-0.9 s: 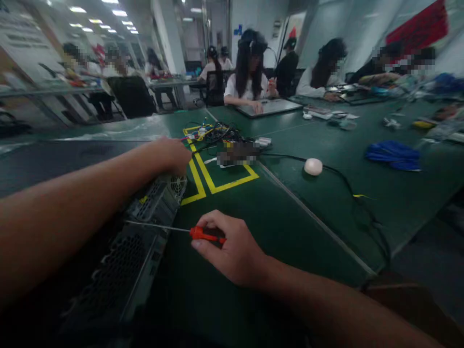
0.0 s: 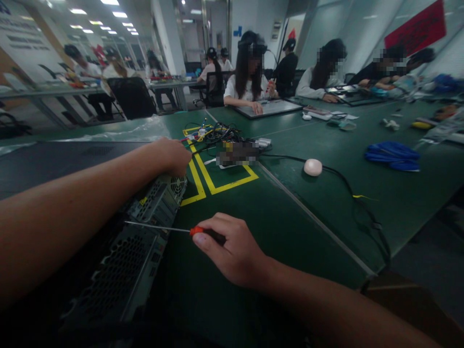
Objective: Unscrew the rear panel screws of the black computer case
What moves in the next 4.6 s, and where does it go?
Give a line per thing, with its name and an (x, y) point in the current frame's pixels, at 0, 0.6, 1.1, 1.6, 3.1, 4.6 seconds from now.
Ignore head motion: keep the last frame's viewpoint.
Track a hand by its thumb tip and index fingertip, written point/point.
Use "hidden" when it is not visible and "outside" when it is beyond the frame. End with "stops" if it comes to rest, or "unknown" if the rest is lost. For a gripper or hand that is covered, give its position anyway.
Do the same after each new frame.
right hand: (190, 236)/(191, 241) (188, 244)/(195, 239) stops

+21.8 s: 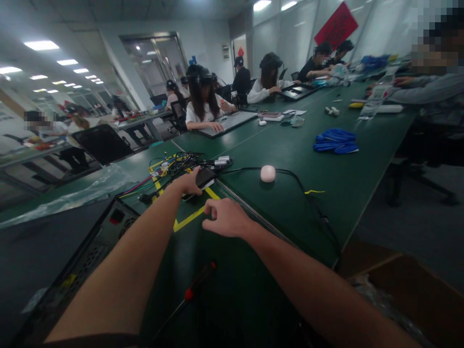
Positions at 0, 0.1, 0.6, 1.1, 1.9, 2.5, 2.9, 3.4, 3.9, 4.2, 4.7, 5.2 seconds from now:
black smartphone: (200, 181) (200, 181) (192, 214) (188, 228) (169, 231) (170, 238) (164, 235) (165, 227) (172, 227) (170, 226) (166, 231) (165, 231)
left hand: (200, 194)/(199, 166) (200, 195)/(198, 167) (202, 225)/(181, 190) (183, 215)/(188, 224) (144, 239)/(151, 225) (153, 237)/(163, 230) (140, 231)/(159, 223) (130, 227)/(162, 212) (149, 226)/(160, 220) (156, 228)/(160, 221) (151, 226)/(150, 233) (152, 229)/(148, 233)
right hand: (203, 224)/(205, 217) (204, 220)/(206, 213) (195, 210)/(201, 215) (199, 205)/(195, 221) (180, 230)/(180, 200) (182, 228)/(170, 211) (176, 241)/(166, 221) (172, 249)/(171, 225) (180, 238)/(178, 223) (178, 240)/(176, 223) (176, 248)/(174, 225) (176, 249)/(173, 224)

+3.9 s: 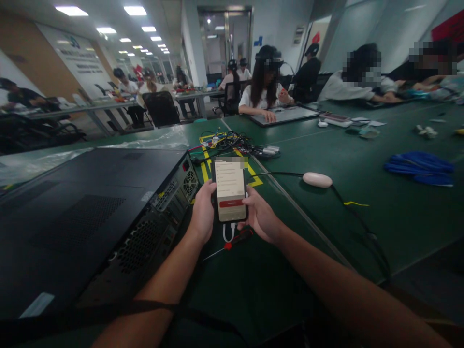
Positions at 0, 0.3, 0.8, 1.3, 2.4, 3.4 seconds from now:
right hand: (238, 200)/(233, 189) (238, 201)/(233, 188) (236, 206)/(230, 189) stops

